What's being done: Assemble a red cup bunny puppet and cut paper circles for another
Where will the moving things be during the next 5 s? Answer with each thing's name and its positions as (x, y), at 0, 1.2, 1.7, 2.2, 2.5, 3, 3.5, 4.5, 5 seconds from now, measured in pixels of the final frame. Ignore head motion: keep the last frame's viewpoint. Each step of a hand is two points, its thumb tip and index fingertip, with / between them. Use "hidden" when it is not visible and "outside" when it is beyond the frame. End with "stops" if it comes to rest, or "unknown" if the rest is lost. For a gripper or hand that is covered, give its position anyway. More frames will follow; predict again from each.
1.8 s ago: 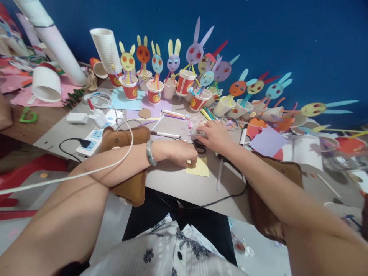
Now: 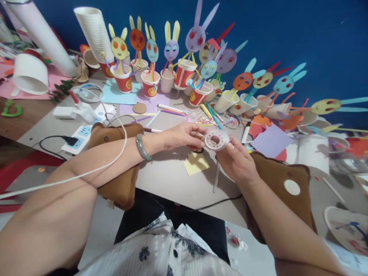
clear plastic spool of thread: (216, 140) (209, 146) (212, 145) (212, 142) (213, 150) (211, 161) (213, 170) (209, 128) (199, 120)
left hand: (207, 147)/(210, 136) (195, 126)/(196, 122) (212, 142)/(210, 136) (214, 144)/(211, 137) (211, 150)/(213, 143) (211, 159)/(213, 153) (210, 170)/(215, 163) (209, 123)/(203, 127) (195, 115)/(192, 119)
right hand: (225, 142)/(218, 141) (208, 157)/(216, 150) (203, 155)/(219, 147) (217, 150)/(229, 135) (224, 146)/(219, 143) (227, 145)/(221, 142) (220, 150)/(218, 152) unknown

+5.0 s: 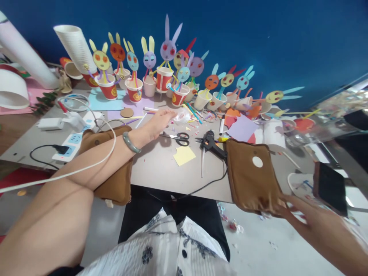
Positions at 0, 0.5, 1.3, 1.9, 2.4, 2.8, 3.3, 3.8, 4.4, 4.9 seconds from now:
clear plastic spool of thread: (182, 117) (175, 108) (169, 102) (168, 100) (170, 102) stops
black-handled scissors: (181, 139) (181, 138) (169, 141) (160, 144) stops
bunch of small paper scraps: (180, 118) (180, 118) (180, 118) (178, 119) (186, 127) (187, 131) (186, 129) (184, 130) stops
left hand: (178, 112)/(175, 116) (171, 106)/(176, 112) (163, 97)/(170, 104) (160, 99)/(168, 104) (162, 100)/(169, 106) stops
right hand: (265, 197)/(266, 195) (191, 140)/(189, 139) (174, 144)/(176, 142) (172, 128)/(165, 126) (198, 127)/(191, 126) (193, 135)/(191, 137) (195, 130)/(187, 132) (194, 129)/(187, 132) (192, 135)/(188, 133) (188, 131)/(187, 132)

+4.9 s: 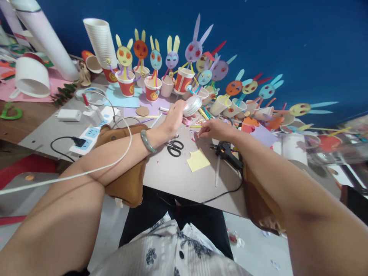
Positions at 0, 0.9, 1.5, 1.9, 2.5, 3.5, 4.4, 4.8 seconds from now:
bunch of small paper scraps: (197, 135) (192, 130) (195, 131) (194, 132) (192, 129) hidden hidden hidden
right hand: (203, 136)/(201, 137) (190, 136)/(191, 135) (193, 134)/(192, 136) (196, 139)/(192, 136) (192, 135)/(193, 137) (324, 256)/outside (206, 122)/(204, 123) (196, 124)/(197, 121)

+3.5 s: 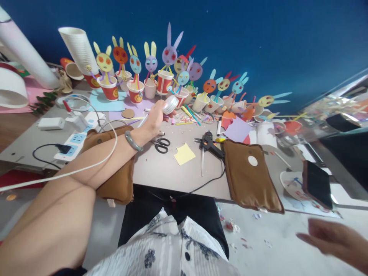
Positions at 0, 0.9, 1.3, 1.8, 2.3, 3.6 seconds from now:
right hand: (290, 219)/(309, 233) (189, 119)/(188, 120) (181, 122)/(181, 119) (178, 117)/(180, 118) (181, 113)/(182, 116) (178, 114)/(180, 115)

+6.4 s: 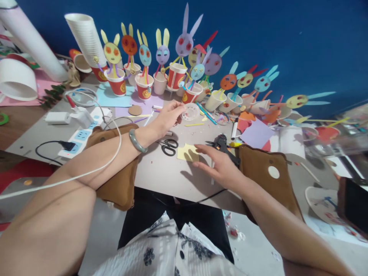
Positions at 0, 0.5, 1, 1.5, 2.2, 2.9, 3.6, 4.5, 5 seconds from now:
clear plastic spool of thread: (190, 112) (193, 116) (197, 136) (201, 145) (191, 152) stops
left hand: (187, 107)/(184, 110) (190, 110)/(186, 112) (195, 131)/(192, 129) (196, 136)/(193, 137) (179, 149)/(190, 143) (178, 149)/(187, 143) stops
right hand: (194, 162)/(193, 148) (203, 150)/(200, 150) (199, 150)/(205, 137) (197, 152)/(201, 136) (192, 159)/(191, 140) (199, 159)/(197, 140) (194, 157)/(196, 139) (195, 158)/(197, 138) (198, 160)/(199, 136)

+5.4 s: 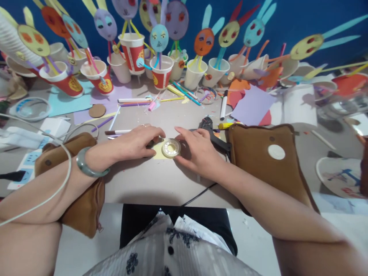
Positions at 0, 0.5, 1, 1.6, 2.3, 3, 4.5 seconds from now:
left hand: (153, 151)/(162, 140) (154, 150)/(160, 142) (153, 151)/(160, 140) (163, 155)/(164, 138) (169, 156)/(166, 142) stops
right hand: (177, 154)/(171, 130) (175, 156)/(172, 129) (200, 141)/(189, 119) (217, 123)/(215, 106) (217, 123)/(210, 111) (214, 125)/(207, 117) (209, 127)/(201, 122)

